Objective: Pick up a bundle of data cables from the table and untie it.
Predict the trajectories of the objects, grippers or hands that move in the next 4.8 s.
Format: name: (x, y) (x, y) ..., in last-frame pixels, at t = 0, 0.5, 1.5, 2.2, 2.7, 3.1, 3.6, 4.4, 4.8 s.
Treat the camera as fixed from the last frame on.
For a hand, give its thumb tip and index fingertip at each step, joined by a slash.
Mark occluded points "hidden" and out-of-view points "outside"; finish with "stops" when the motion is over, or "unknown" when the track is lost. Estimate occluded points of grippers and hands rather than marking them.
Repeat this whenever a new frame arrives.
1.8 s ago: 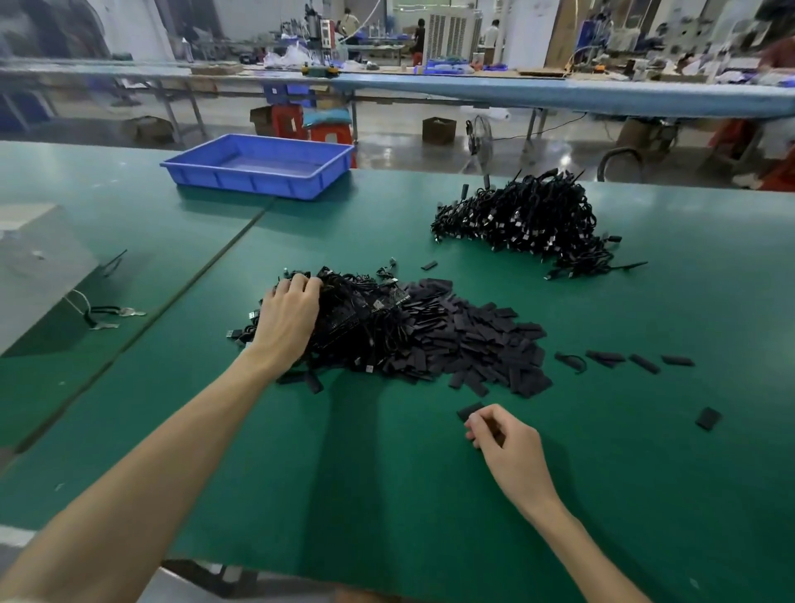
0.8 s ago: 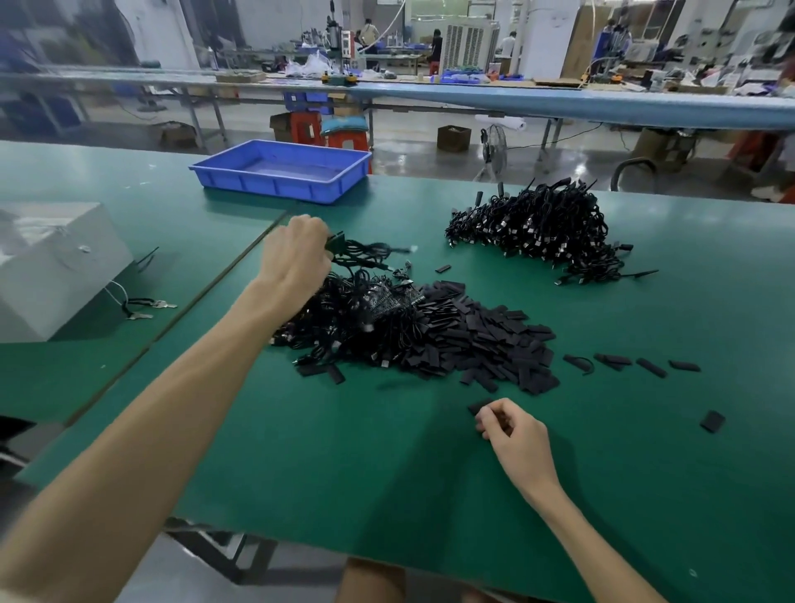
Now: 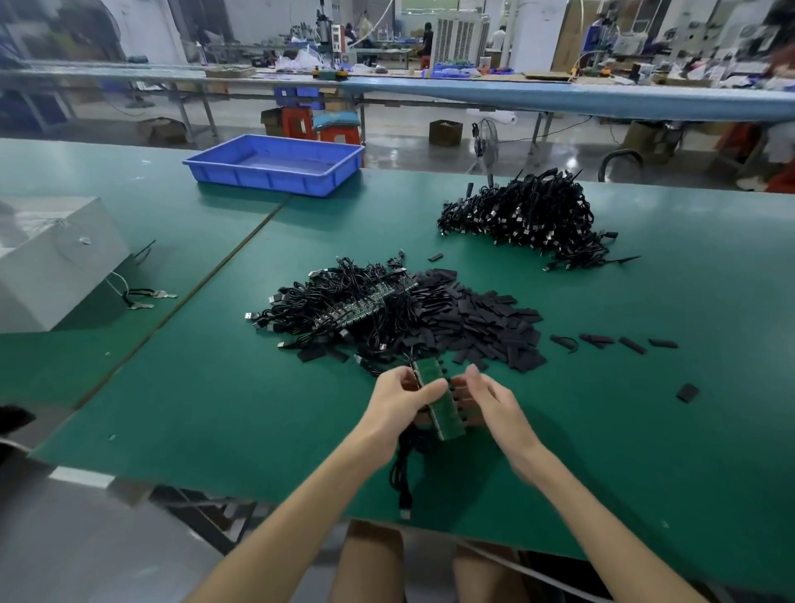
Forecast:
green circuit board strip with bundled black cables: (429, 398) (430, 417) (437, 418) (437, 420) (436, 418) (436, 418) (437, 417) (437, 417) (445, 423)
black USB cable with small circuit board: hidden hidden hidden hidden hidden hidden hidden (390, 375) (471, 398)
left hand: (446, 382)/(429, 390) (428, 399)/(420, 392) (421, 422)/(421, 414) (424, 421)/(422, 416) (425, 421)/(422, 415) (423, 422)/(424, 415) (425, 418)/(427, 415) (388, 343)/(389, 345) (486, 372)/(485, 374)
right hand: (466, 368)/(447, 379) (440, 425)/(444, 404) (443, 426)/(455, 419) (444, 426)/(461, 429) (444, 426)/(463, 432) (444, 425)/(464, 433) (446, 425)/(464, 432) (445, 413)/(462, 425) (443, 411)/(459, 389)

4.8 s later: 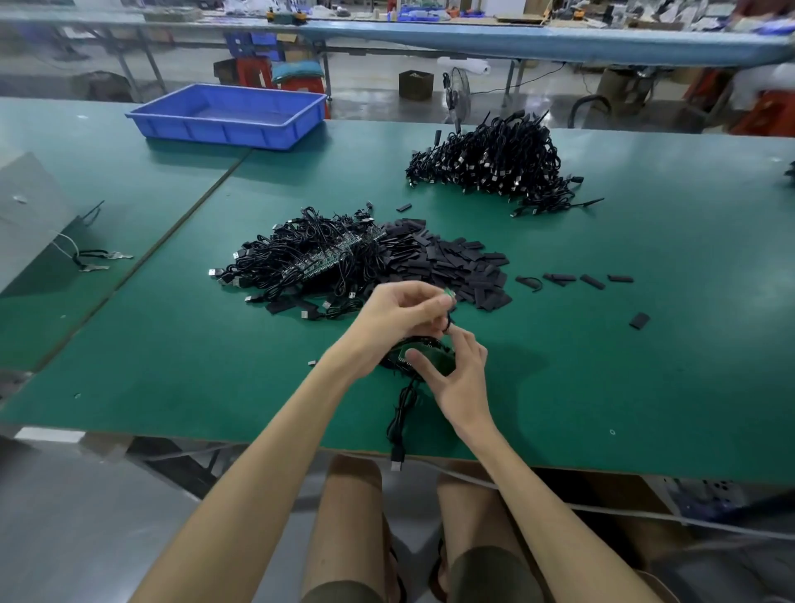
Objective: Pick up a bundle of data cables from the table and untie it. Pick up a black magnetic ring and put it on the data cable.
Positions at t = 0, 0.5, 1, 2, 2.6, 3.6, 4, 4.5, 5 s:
green circuit board strip with bundled black cables: (412, 358) (415, 359) (379, 347) (347, 339) stops
black USB cable with small circuit board: (435, 331) (473, 350) (483, 378) (481, 383) (479, 386) (475, 401) stops
left hand: (448, 304)/(449, 308) (442, 352)/(427, 305) (370, 348)/(362, 323) (435, 324)/(427, 321) (450, 314)/(464, 329) (456, 323)/(453, 329) (447, 326)/(430, 321) (444, 328)/(442, 323) (438, 321)/(446, 331)
right hand: (410, 347)/(427, 328) (482, 331)/(455, 335) (483, 337)/(475, 334) (467, 342)/(457, 338) (465, 343)/(450, 345) (461, 341)/(455, 362) (470, 340)/(459, 360) (471, 340)/(460, 360) (458, 346)/(455, 369)

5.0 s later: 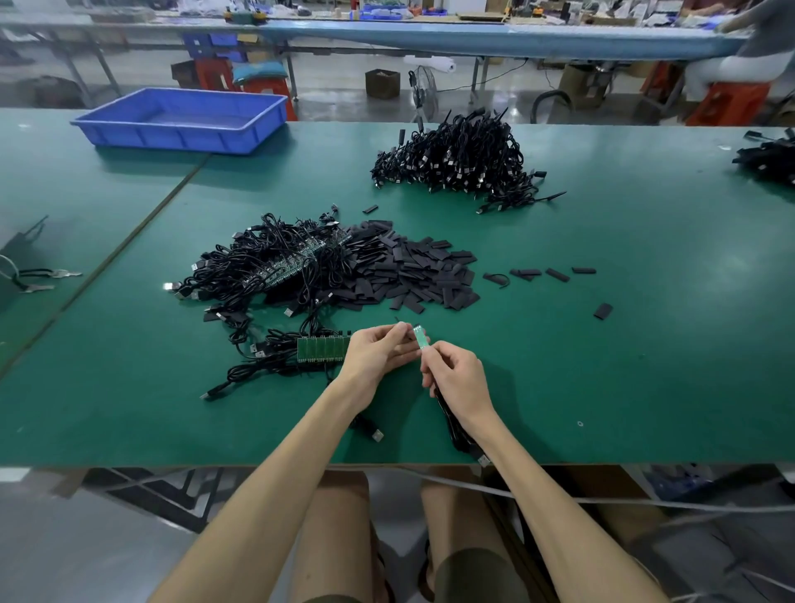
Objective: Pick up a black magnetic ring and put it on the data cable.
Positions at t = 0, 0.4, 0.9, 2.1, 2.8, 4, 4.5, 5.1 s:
left hand: (405, 326)/(415, 335) (400, 321)/(411, 326) (399, 324)/(409, 324) (402, 328)/(415, 325) (415, 332)/(415, 325) (421, 336)/(424, 349) (417, 341)/(421, 344) (405, 331)/(419, 334)

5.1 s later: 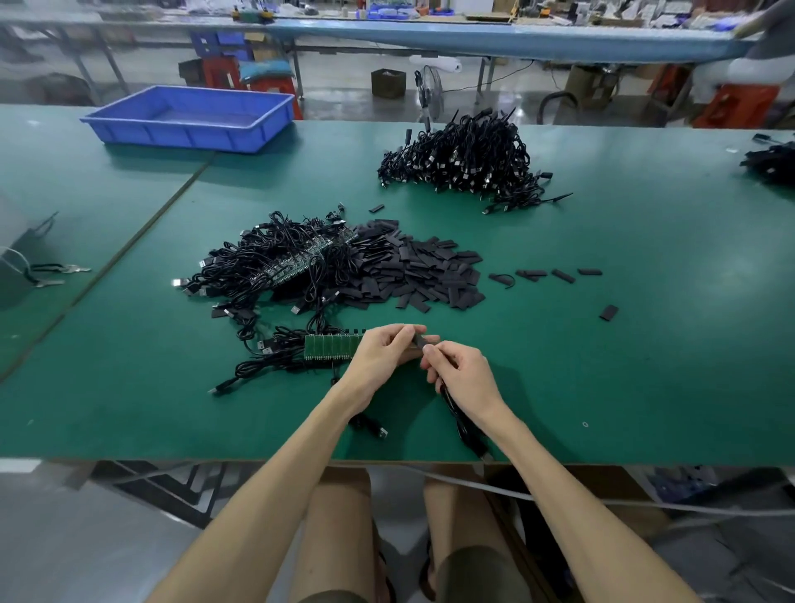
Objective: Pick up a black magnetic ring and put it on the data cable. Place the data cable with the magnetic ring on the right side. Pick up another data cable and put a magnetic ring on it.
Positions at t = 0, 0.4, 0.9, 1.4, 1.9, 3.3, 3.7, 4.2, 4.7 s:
green circuit board strip with bundled black cables: (319, 347) (314, 349) (351, 364) (351, 366) (317, 367) (300, 353) stops
black USB cable with small circuit board: (456, 408) (547, 362) stops
black USB cable with small circuit board: hidden hidden hidden hidden (376, 350) (436, 369) (433, 388) stops
flat black sleeve (magnetic ring): (419, 341) (510, 312) (514, 318) stops
left hand: (410, 330)/(424, 334) (358, 350)/(353, 330) (390, 363)/(385, 353) (387, 363)/(382, 355) (363, 349)/(357, 343) (402, 327)/(408, 339) (413, 300)/(402, 298) (386, 307)/(392, 295) (423, 323)/(421, 326)
right hand: (426, 347)/(424, 370) (520, 321)/(522, 340) (393, 366)/(386, 356) (391, 368)/(392, 363) (412, 337)/(413, 334) (453, 334)/(448, 331) (436, 341)/(436, 347) (436, 342)/(432, 344) (434, 343)/(431, 337)

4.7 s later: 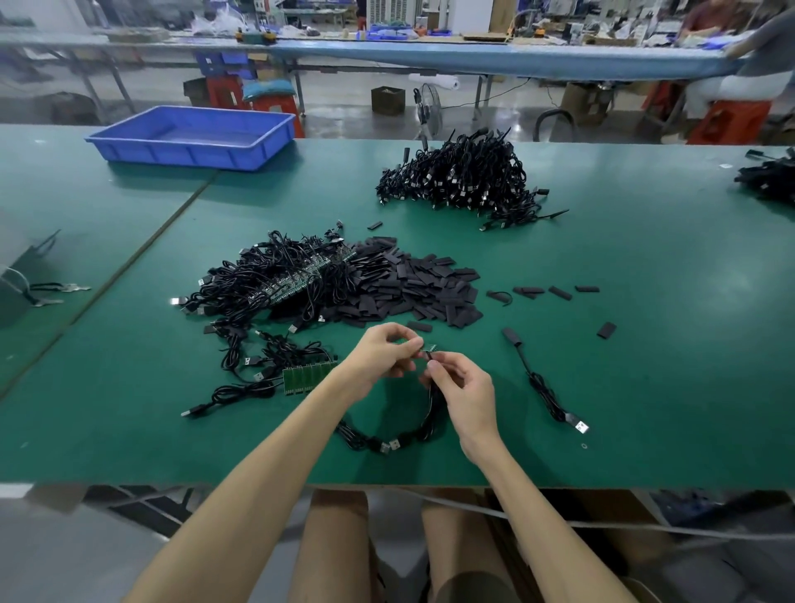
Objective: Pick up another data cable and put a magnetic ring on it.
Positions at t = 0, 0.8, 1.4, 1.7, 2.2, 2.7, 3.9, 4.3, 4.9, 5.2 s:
flat black sleeve (magnetic ring): hidden hidden (400, 340) (398, 342) (399, 340) (401, 341) (402, 345) (410, 351) (412, 351) (404, 349)
left hand: (420, 343)/(419, 346) (429, 350)/(424, 363) (399, 342)/(390, 337) (403, 337)/(395, 336) (399, 337)/(414, 338) (401, 337)/(415, 337) (404, 343)/(420, 343) (413, 351)/(425, 350) (415, 353)/(428, 355) (406, 347)/(418, 348)
right hand: (431, 363)/(429, 357) (427, 366)/(425, 362) (429, 364)/(428, 366) (428, 363)/(429, 366) (424, 363)/(422, 374) (415, 370)/(415, 381) (422, 367)/(419, 379) (423, 366)/(419, 378) (424, 365)/(415, 356) (418, 372)/(414, 371)

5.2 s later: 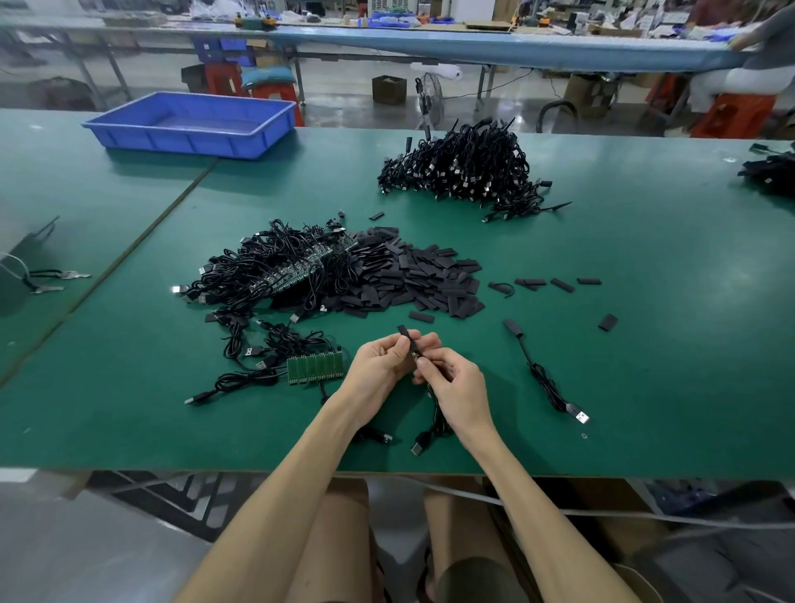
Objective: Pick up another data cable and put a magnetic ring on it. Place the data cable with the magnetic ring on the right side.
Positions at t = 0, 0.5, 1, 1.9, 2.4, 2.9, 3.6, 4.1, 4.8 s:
green circuit board strip with bundled black cables: (302, 363) (302, 363) (302, 363) (302, 363) (300, 370) (353, 380) (354, 384) (296, 381) (290, 376)
black USB cable with small circuit board: (439, 412) (439, 412) (437, 413) (436, 409) (525, 374) stops
black USB cable with small circuit board: hidden hidden hidden hidden hidden hidden hidden (401, 343) (438, 373)
flat black sleeve (magnetic ring): (407, 338) (419, 342) (419, 343) (420, 347) (514, 318) (507, 328) stops
left hand: (409, 337)/(420, 337) (420, 344)/(431, 344) (414, 338)/(420, 330) (418, 344)/(419, 337) (347, 369)/(336, 351) (387, 362)/(388, 356) (382, 372)/(381, 358) (327, 368)/(330, 354) (414, 315)/(425, 335)
right hand: (421, 362)/(417, 361) (428, 360)/(423, 366) (424, 359)/(420, 369) (428, 355)/(424, 367) (521, 337)/(524, 330) (388, 377)/(387, 360) (392, 378)/(392, 377) (433, 337)/(432, 331) (442, 335)/(434, 327)

